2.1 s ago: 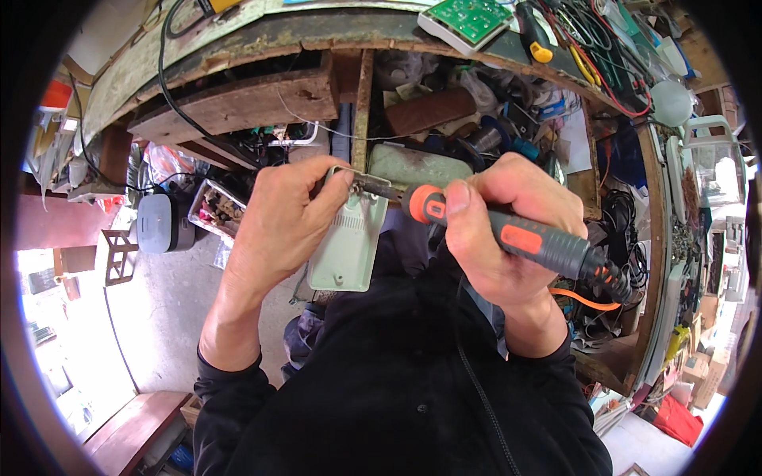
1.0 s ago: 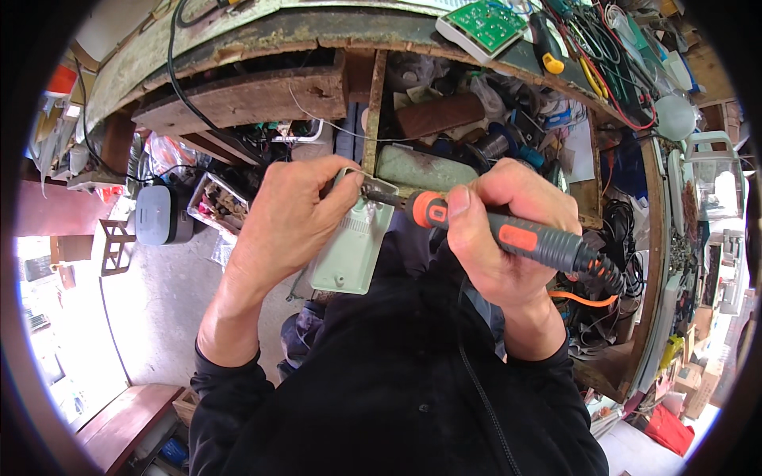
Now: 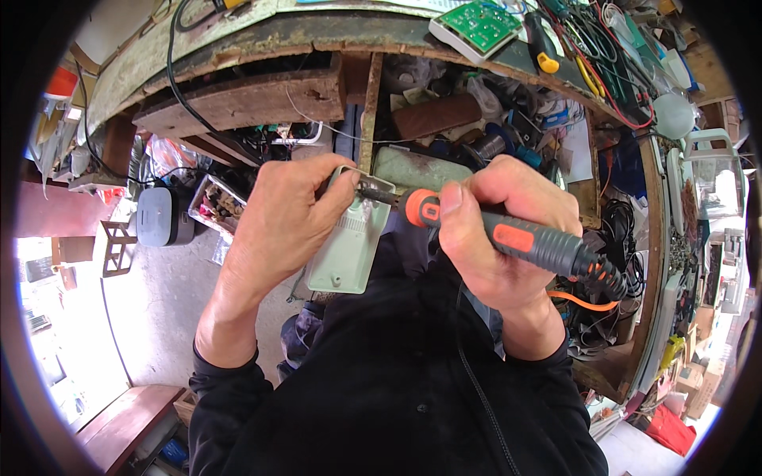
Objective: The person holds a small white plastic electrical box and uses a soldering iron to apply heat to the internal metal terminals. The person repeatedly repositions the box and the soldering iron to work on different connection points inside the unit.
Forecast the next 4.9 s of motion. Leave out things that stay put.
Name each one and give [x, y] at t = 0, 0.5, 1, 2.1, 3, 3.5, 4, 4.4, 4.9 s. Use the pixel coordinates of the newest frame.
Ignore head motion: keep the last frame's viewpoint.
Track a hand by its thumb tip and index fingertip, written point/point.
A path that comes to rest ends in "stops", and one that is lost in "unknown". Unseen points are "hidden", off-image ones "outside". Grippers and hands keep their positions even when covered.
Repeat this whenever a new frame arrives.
white plastic electrical box: [350, 237] [352, 237] [320, 239] [307, 244] [282, 265] [325, 281] [323, 294] stops
gray and orange soldering iron: [481, 225] [487, 226] [492, 203] [480, 219] [431, 206] [464, 256] [449, 272] [444, 275] [443, 275]
left hand: [353, 176]/[351, 171] [355, 175]/[351, 170] [319, 179]/[322, 184] [303, 197]/[309, 194] [267, 207]/[277, 211] [324, 217]/[320, 224] [326, 236]/[325, 245] [329, 239]/[327, 246] [329, 242]/[327, 251]
right hand: [445, 187]/[468, 207] [451, 191]/[470, 204] [476, 192]/[486, 176] [475, 223]/[466, 206] [435, 195]/[443, 184] [452, 234]/[470, 241] [421, 253]/[437, 262] [414, 256]/[434, 266] [413, 258]/[434, 268]

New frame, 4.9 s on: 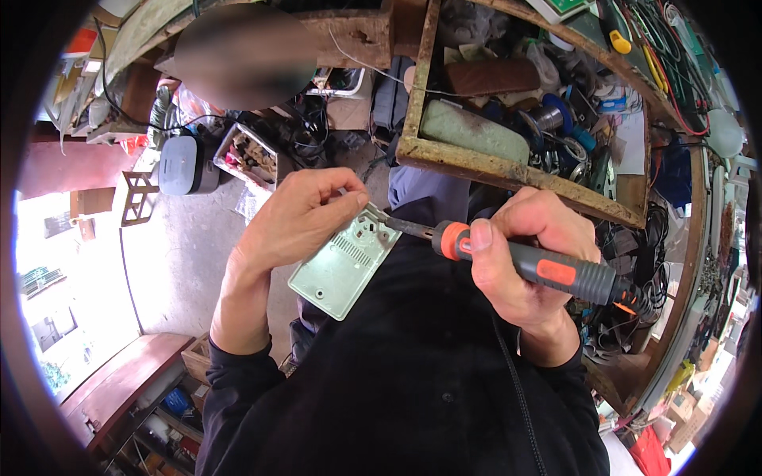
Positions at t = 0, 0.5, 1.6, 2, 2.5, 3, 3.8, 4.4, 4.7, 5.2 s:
left hand: [363, 198]/[360, 208] [363, 188]/[359, 194] [367, 192]/[363, 194] stops
right hand: [466, 227]/[488, 242] [466, 220]/[487, 235] [442, 216]/[468, 230] [441, 217]/[468, 231] [447, 218]/[474, 225] [447, 217]/[475, 225] [445, 216]/[474, 224] [446, 216]/[472, 226] [445, 215]/[475, 226] [451, 209]/[476, 226]

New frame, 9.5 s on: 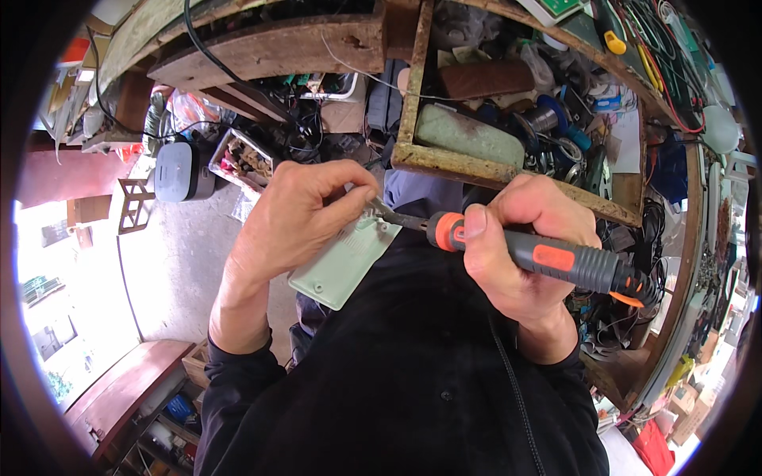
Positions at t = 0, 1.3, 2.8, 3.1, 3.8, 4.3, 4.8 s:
right hand: [461, 213]/[483, 227] [446, 214]/[475, 230] [442, 217]/[468, 233] [451, 214]/[475, 226] [441, 217]/[470, 231] stops

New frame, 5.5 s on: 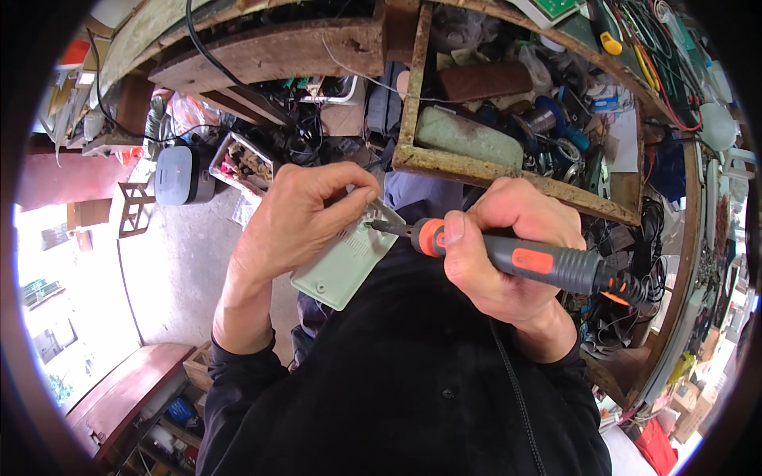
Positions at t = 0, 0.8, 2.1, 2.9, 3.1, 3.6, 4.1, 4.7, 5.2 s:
white plastic electrical box: [345, 253] [398, 182] [536, 167] [498, 137] [497, 150] [498, 156] stops
gray and orange soldering iron: [485, 248] [628, 200] [613, 176] [622, 197] [620, 194] [615, 181] stops
left hand: [368, 192]/[366, 193] [396, 108]/[397, 105] [498, 200]/[499, 103] [488, 174]/[470, 103] [485, 183]/[472, 110] [485, 192]/[474, 115] stops
right hand: [440, 218]/[472, 235] [670, 181]/[663, 209] [558, 224]/[603, 191] [646, 177]/[636, 197] [630, 158]/[625, 195] [608, 143]/[609, 180] [600, 141]/[601, 175] [603, 143]/[606, 179] [603, 144]/[606, 183]

